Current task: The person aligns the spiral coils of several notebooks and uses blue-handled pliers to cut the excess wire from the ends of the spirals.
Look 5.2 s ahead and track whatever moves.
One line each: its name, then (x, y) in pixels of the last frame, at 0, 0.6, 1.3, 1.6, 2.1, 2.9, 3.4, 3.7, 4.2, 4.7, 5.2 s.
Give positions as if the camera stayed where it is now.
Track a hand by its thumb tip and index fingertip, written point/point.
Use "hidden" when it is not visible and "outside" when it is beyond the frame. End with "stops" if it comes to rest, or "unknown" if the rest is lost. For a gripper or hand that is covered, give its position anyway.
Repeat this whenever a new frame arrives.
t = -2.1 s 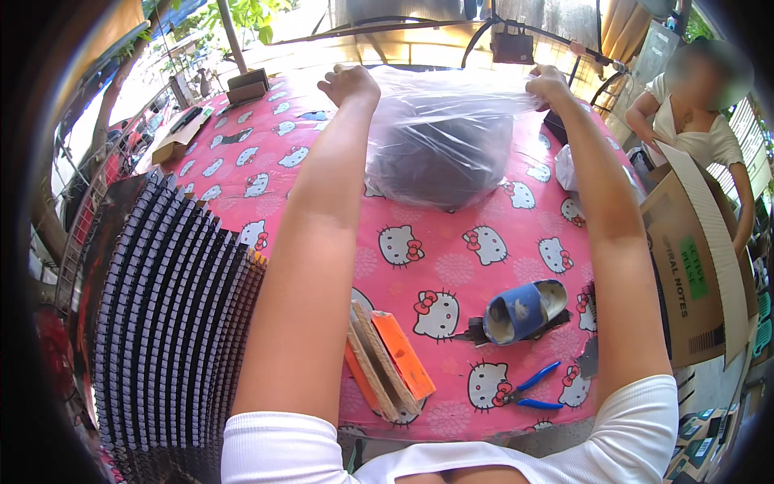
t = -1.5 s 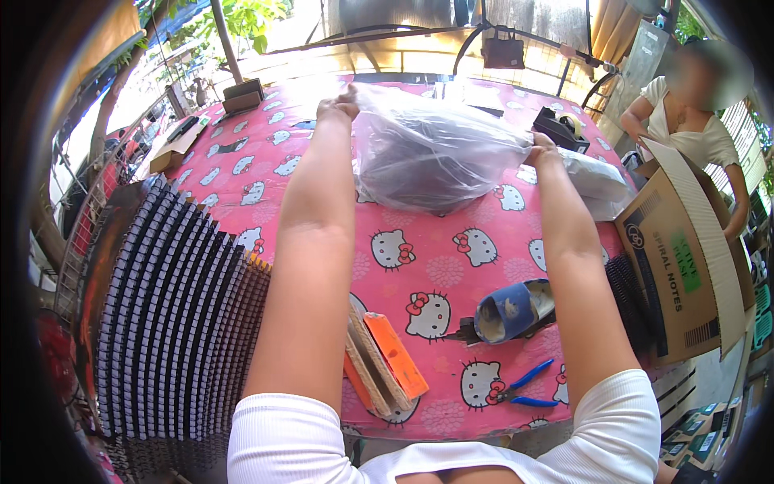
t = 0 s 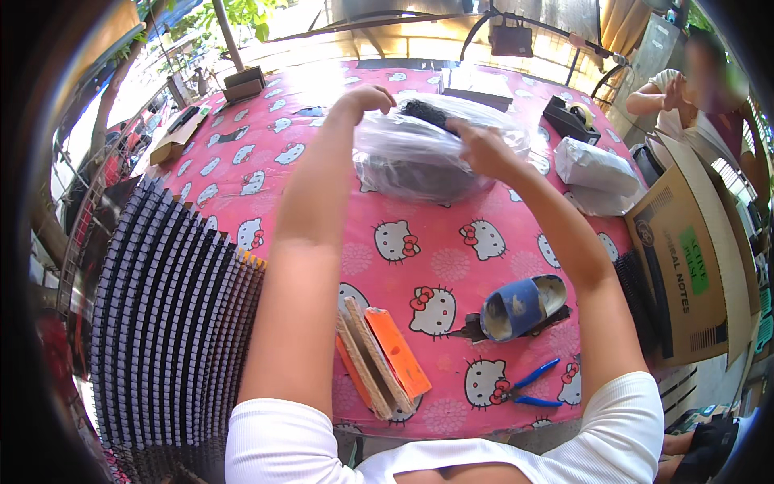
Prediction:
clear plastic bag of black coil scraps: (433, 148) (462, 145) (442, 145) (447, 140) (430, 143) (384, 300) stops
blue-handled cutting pliers: (527, 388) (527, 388) (527, 388) (527, 388) (527, 388) (527, 388) (531, 372) (477, 409) (236, 439) (139, 434) (169, 426)
left hand: (387, 111)/(386, 102) (413, 125)/(417, 105) (379, 111)/(377, 93) (390, 94)/(397, 73) (369, 102)/(366, 97) (431, 47)/(432, 43) (578, 172)/(576, 118) unknown
right hand: (457, 166)/(453, 137) (525, 121)/(518, 96) (451, 192)/(433, 188) (459, 134)/(457, 125) (455, 100)/(461, 86) (524, 416)/(527, 375) (534, 362)/(543, 340) (480, 398)/(479, 373) (265, 425)/(259, 371) (156, 447)/(128, 385) (177, 432)/(223, 380)

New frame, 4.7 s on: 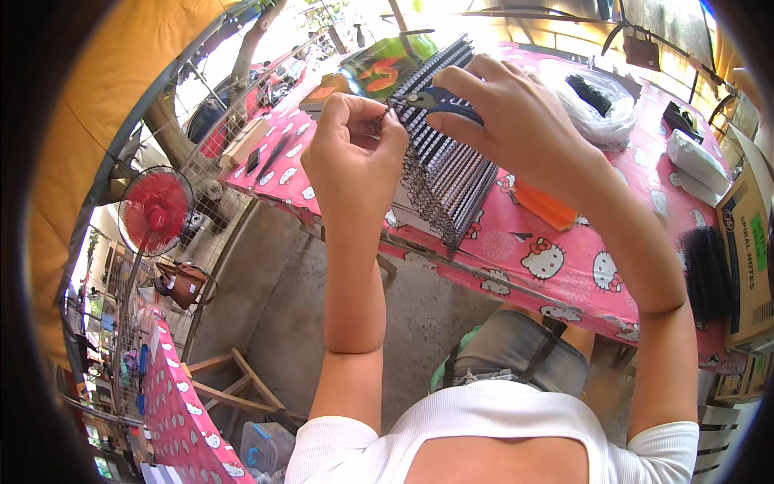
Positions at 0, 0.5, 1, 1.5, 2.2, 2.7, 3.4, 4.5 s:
blue-handled cutting pliers: (438, 104) (462, 113) (451, 124) (453, 120) (467, 131) (460, 135) (466, 154) (458, 167)
bunch of black spiral coil offcuts: hidden (370, 126) (369, 129) (377, 132) (379, 138) (381, 142) (385, 159) (387, 172)
left hand: (391, 118)/(379, 116) (384, 119)/(367, 120) (387, 118)/(368, 123) (397, 120)/(372, 125) (392, 123)/(372, 128) (404, 129)/(376, 128) (413, 153)/(382, 143) (418, 159)/(392, 151)
right hand: (437, 122)/(448, 83) (451, 130)/(499, 119) (447, 147)/(492, 130) (450, 134)/(490, 109) (459, 150)/(501, 138) (453, 153)/(494, 140) (453, 169)/(495, 152) (454, 184)/(493, 174)

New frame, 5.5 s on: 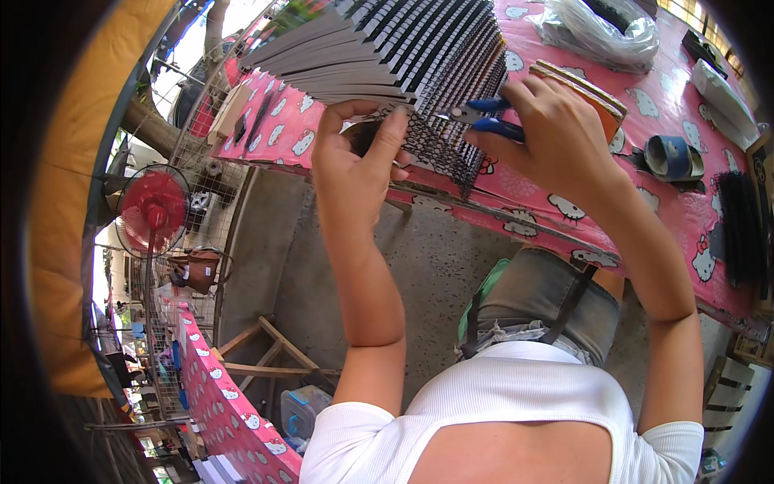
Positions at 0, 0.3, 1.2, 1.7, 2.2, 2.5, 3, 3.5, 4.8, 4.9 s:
blue-handled cutting pliers: (479, 117) (473, 129) (484, 125) (471, 126) (474, 139) (479, 134) (484, 143) (487, 147) (491, 160) (493, 162)
bunch of black spiral coil offcuts: (366, 136) (368, 140) (391, 144) (396, 144) (395, 152) (403, 152) (409, 156) (413, 159) (422, 168) (415, 171)
left hand: (409, 114)/(378, 111) (411, 124)/(378, 114) (427, 135)/(394, 127) (431, 138)/(399, 125) (428, 142)/(391, 129) (437, 141)/(402, 134) (442, 148)/(409, 134) (448, 150)/(412, 140) (452, 160)/(424, 149) (447, 164)/(419, 152)
right hand: (467, 133)/(513, 108) (476, 148)/(516, 128) (481, 147)/(511, 113) (474, 146)/(507, 123) (479, 159)/(514, 142) (478, 146)/(512, 126) (489, 164)/(517, 142) (488, 169)/(515, 148) (493, 177)/(515, 156) (499, 182)/(521, 164)

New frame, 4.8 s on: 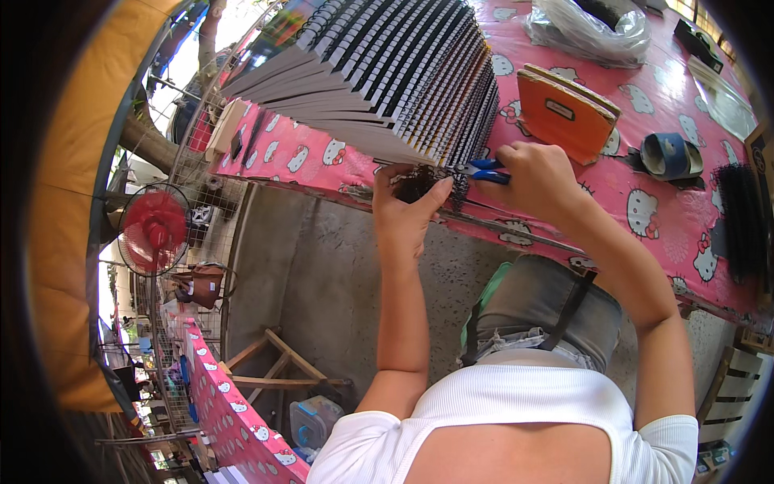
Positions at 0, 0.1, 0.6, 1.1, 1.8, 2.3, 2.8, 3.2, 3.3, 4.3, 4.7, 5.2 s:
blue-handled cutting pliers: (481, 172) (484, 174) (490, 178) (495, 175) (487, 181) (490, 186) (496, 190) (490, 190) (489, 186) (495, 190) (493, 191) (540, 174)
bunch of black spiral coil offcuts: (412, 185) (406, 188) (409, 191) (415, 191) (427, 193) (427, 194) (425, 197) (433, 199) (433, 198) (432, 203) (432, 204) (454, 216)
left hand: (441, 176)/(414, 166) (436, 180)/(409, 168) (441, 183)/(410, 170) (445, 182)/(416, 173) (453, 185)/(427, 176) (455, 190)/(426, 178) (456, 194)/(429, 185) (460, 197)/(435, 184) (461, 198)/(437, 186) (458, 201)/(434, 190) (459, 203)/(433, 192) (477, 219)/(453, 200)
right hand: (485, 190)/(507, 167) (491, 194)/(513, 174) (495, 192)/(515, 172) (493, 187)/(517, 167) (492, 196)/(510, 177) (495, 203)/(514, 185) (498, 203)/(518, 183) (492, 205)/(510, 186) (491, 200)/(510, 175) (499, 201)/(514, 174) (496, 204)/(516, 181) (532, 178)/(553, 188)

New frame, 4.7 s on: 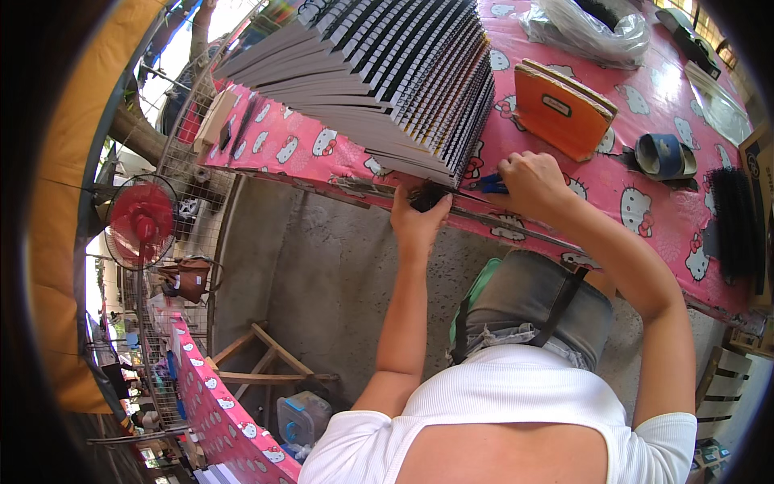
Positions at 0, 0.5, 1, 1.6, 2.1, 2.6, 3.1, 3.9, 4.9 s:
blue-handled cutting pliers: (487, 184) (536, 168) (578, 168) (575, 167) (576, 165) (593, 159) (408, 34) (438, 35) (447, 76)
bunch of black spiral coil offcuts: (424, 196) (447, 208) (601, 43) hidden hidden hidden hidden hidden hidden
left hand: (452, 195)/(426, 183) (471, 212)/(447, 192) (614, 25)/(610, 29) (616, 48)/(600, 32) (613, 11)/outside unknown
right hand: (491, 198)/(511, 175) (528, 172)/(549, 183) (584, 147)/(559, 173) (581, 144)/(554, 174) (581, 141)/(555, 170) (594, 160)/(583, 148) (414, 63)/(424, 3) (442, 66)/(447, 5) (432, 95)/(448, 60)

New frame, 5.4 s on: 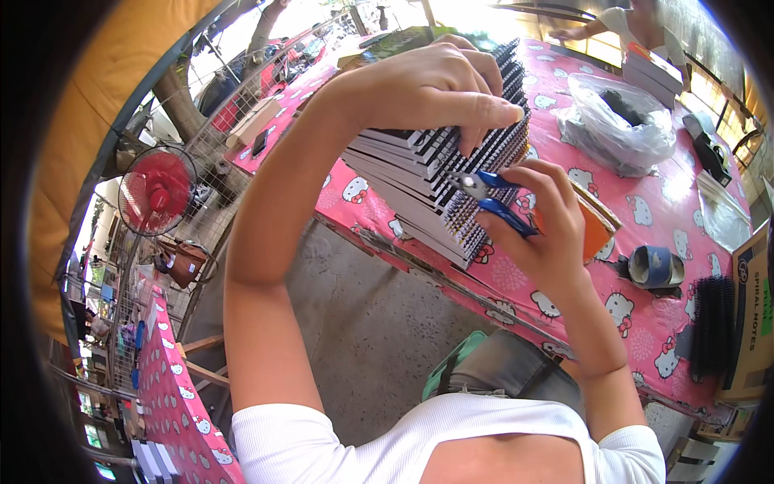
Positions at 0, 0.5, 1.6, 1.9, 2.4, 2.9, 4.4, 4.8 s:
blue-handled cutting pliers: (491, 194) (488, 200) (485, 219) (494, 230) (479, 231) (478, 244) (488, 235) (493, 236)
left hand: (506, 115)/(466, 141) (500, 116)/(463, 138) (510, 128)/(465, 136) (509, 132)/(462, 135) (508, 132)/(462, 132) (510, 132)/(476, 130) (507, 116)/(508, 106) (280, 148)/(277, 145)
right hand: (478, 218)/(503, 176) (486, 218)/(507, 180) (488, 224)/(506, 190) (492, 239)/(503, 215) (489, 233)/(489, 228) (491, 230)/(481, 243) (483, 239)/(495, 217) (492, 248)/(507, 218)

